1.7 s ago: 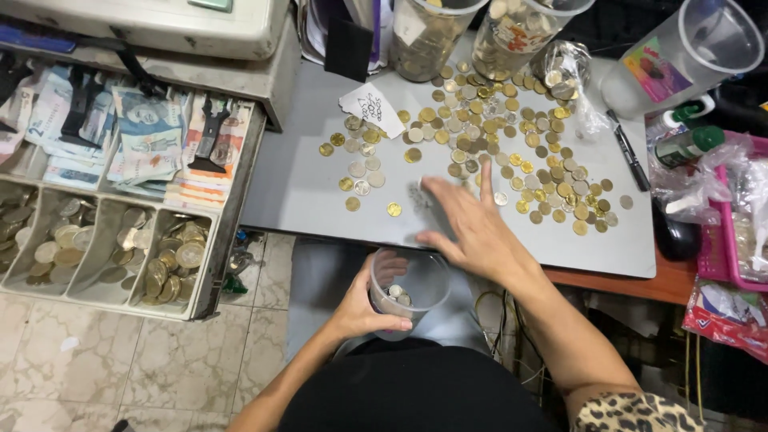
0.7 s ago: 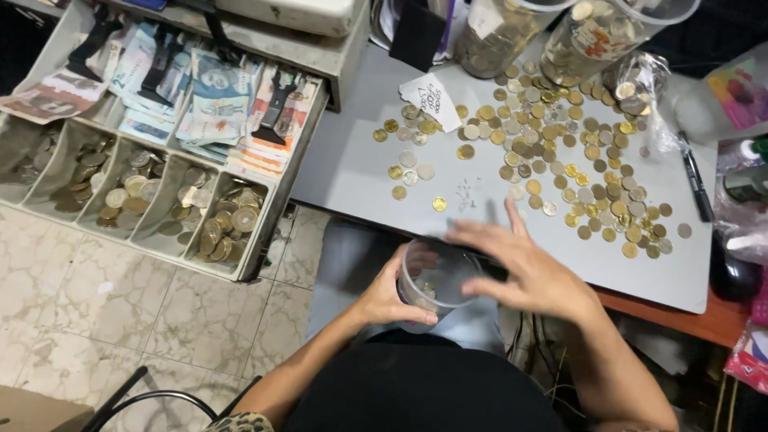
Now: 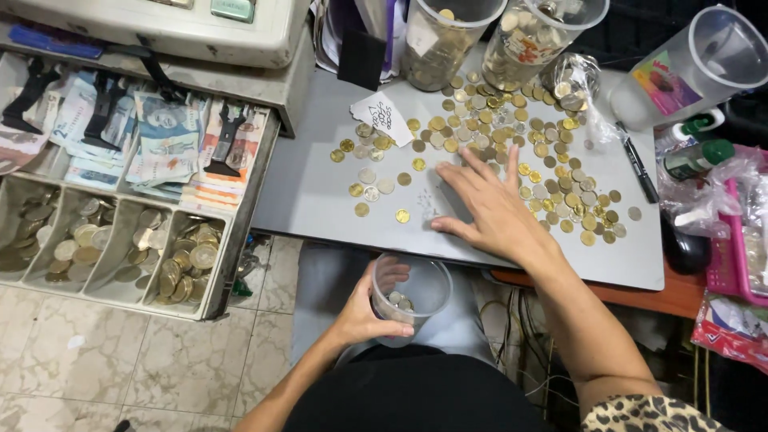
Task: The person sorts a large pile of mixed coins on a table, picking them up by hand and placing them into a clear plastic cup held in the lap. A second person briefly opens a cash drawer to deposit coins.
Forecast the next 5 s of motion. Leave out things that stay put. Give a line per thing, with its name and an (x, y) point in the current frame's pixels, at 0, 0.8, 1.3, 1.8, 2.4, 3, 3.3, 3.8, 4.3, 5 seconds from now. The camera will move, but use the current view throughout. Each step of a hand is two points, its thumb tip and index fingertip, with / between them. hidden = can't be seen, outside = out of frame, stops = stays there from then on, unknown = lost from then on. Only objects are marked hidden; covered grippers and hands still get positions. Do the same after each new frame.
clear plastic cup with small silver coins: (409, 294) (414, 293) (408, 296) (403, 291) (400, 290) (401, 290) (402, 288) (381, 288) (347, 277) (377, 287)
white handwritten paper note: (382, 118) (382, 118) (364, 114) (327, 83) (316, 117) stops
left hand: (412, 333)/(397, 258) (416, 333)/(404, 261) (411, 337)/(395, 261) (404, 333)/(388, 258) (404, 327)/(387, 255) (403, 330)/(386, 258) (404, 331)/(387, 257) (387, 328)/(363, 255) (361, 318)/(329, 249) (387, 332)/(360, 254)
right hand: (427, 228)/(436, 170) (425, 287)/(426, 226) (383, 156)/(367, 119) (355, 85)/(354, 87) (410, 152)/(377, 145) (387, 167)/(378, 131) (366, 153)/(357, 128) (317, 190)/(306, 164) (325, 244)/(310, 212) (408, 250)/(399, 220)

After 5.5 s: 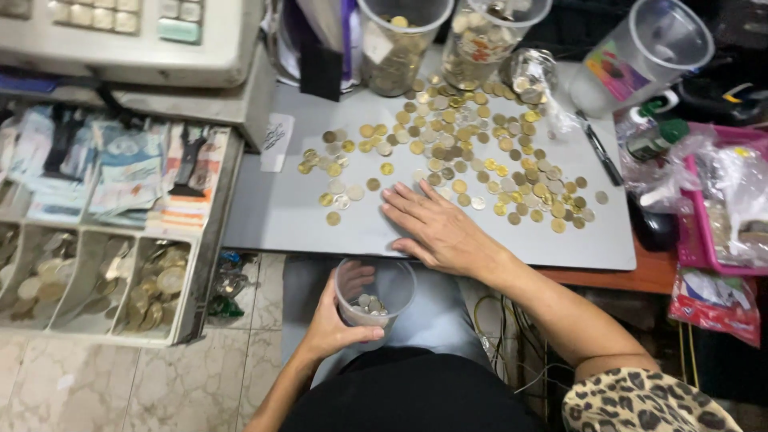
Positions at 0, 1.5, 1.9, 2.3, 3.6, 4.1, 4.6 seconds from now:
clear plastic cup with small silver coins: (374, 295) (393, 298) (402, 300) (424, 302) (403, 301) stops
pile of mixed gold and silver coins: (462, 150) (453, 140) (453, 146) (453, 146) (445, 152) (449, 173) (448, 167)
left hand: (384, 337)/(357, 262) (400, 338)/(380, 267) (405, 342)/(387, 268) (426, 343)/(414, 270) (410, 338)/(390, 267) (413, 346)/(396, 268) (416, 343)/(396, 267)
right hand: (390, 246)/(380, 208) (434, 197)/(437, 151) (442, 199)/(432, 160) (468, 253)/(467, 209) (420, 162)/(438, 110) (467, 244)/(472, 181) (426, 264)/(440, 206)

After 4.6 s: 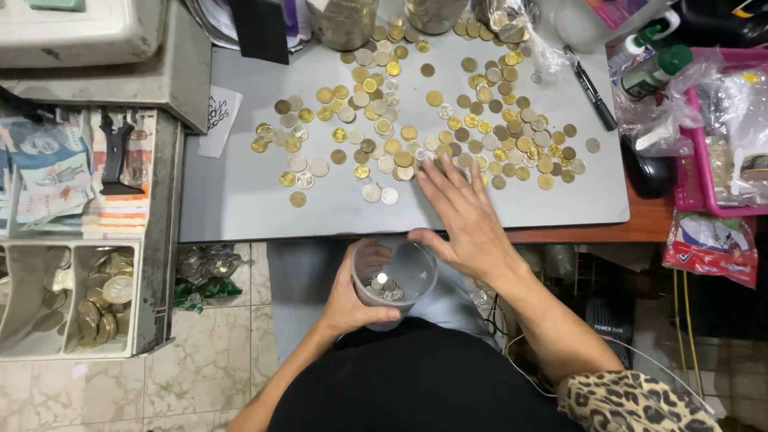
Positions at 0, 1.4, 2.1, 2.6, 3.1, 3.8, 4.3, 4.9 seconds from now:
clear plastic cup with small silver coins: (392, 277) (402, 274) (396, 270) (395, 268) (400, 270) (414, 269) (402, 272) (395, 267)
left hand: (401, 318)/(377, 241) (410, 316)/(389, 246) (406, 310)/(388, 243) (405, 304)/(385, 243) (408, 309)/(390, 244) (421, 310)/(404, 241) (411, 309)/(393, 243) (403, 304)/(383, 241)
right hand: (403, 239)/(414, 174) (444, 242)/(456, 198) (457, 203)/(469, 158) (524, 123)/(525, 85) (612, 143)/(589, 122) (493, 246)/(475, 229) (520, 139)/(506, 114) (483, 138)/(498, 76)

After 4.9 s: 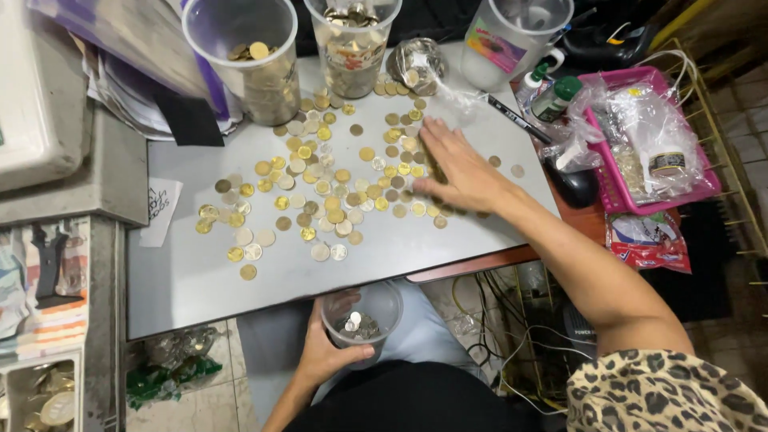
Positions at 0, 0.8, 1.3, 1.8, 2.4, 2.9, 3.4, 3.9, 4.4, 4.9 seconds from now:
clear plastic cup with small silver coins: (361, 316) (370, 316) (369, 317) (376, 318) (369, 321) (369, 320) (368, 319) (371, 319) (380, 320) (373, 324)
left hand: (374, 352)/(346, 292) (382, 353)/(355, 288) (382, 355)/(355, 290) (388, 355)/(363, 289) (381, 358)/(356, 294) (381, 356)/(355, 293) (380, 355)/(351, 290) (383, 354)/(355, 290) (390, 356)/(365, 290) (385, 363)/(355, 291)
right hand: (411, 184)/(418, 125) (432, 213)/(427, 191) (427, 194)/(428, 168) (415, 269)/(415, 247) (426, 225)/(422, 184) (412, 200)/(405, 167) (401, 197)/(394, 138) (404, 239)/(397, 220) (414, 282)/(409, 248) (363, 176)/(350, 138)

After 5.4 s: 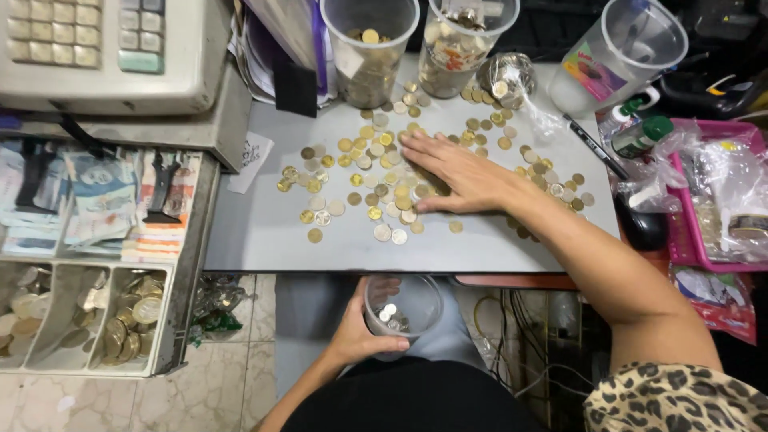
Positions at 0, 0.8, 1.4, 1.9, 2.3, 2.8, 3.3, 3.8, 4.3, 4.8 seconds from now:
clear plastic cup with small silver coins: (401, 310) (405, 315) (406, 313) (409, 313) (413, 312) (420, 311) (406, 312) (407, 313) (396, 309) (403, 310)
pile of mixed gold and silver coins: (414, 170) (429, 178) (429, 178) (429, 178) (429, 178) (429, 178) (433, 175) (425, 171) (421, 177) (425, 179)
left hand: (408, 347)/(389, 277) (413, 354)/(393, 283) (414, 352)/(395, 282) (417, 353)/(399, 283) (421, 350)/(403, 282) (425, 353)/(410, 281) (411, 351)/(397, 283) (413, 347)/(396, 278) (403, 345)/(384, 278) (410, 348)/(390, 282)
right hand: (415, 209)/(401, 145) (446, 230)/(443, 191) (453, 227)/(455, 199) (449, 221)/(443, 179) (478, 231)/(463, 208) (462, 330)/(436, 310) (412, 256)/(395, 207) (454, 208)/(450, 184) (386, 164)/(389, 111) (415, 257)/(395, 198)

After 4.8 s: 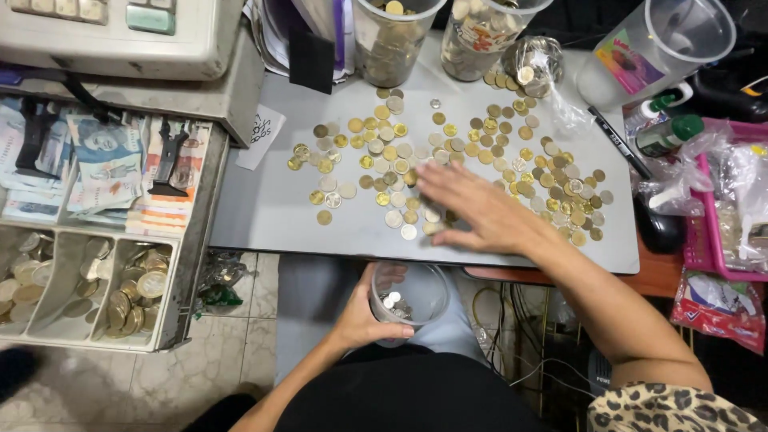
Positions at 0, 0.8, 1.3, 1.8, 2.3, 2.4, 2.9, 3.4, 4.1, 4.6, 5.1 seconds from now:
left hand: (414, 335)/(396, 268) (410, 336)/(393, 268) (407, 336)/(390, 269) (407, 336)/(390, 270) (410, 333)/(392, 267) (413, 335)/(395, 267) (416, 339)/(402, 269) (423, 338)/(412, 270) (419, 338)/(405, 268) (420, 338)/(406, 268) (412, 336)/(397, 265)
right hand: (426, 246)/(408, 183) (450, 205)/(453, 174) (433, 221)/(431, 178) (426, 143)/(418, 109) (441, 257)/(434, 216) (429, 258)/(422, 216) (450, 246)/(442, 209) (462, 317)/(437, 279) (440, 246)/(442, 206) (451, 299)/(449, 255) (376, 275)/(368, 206)

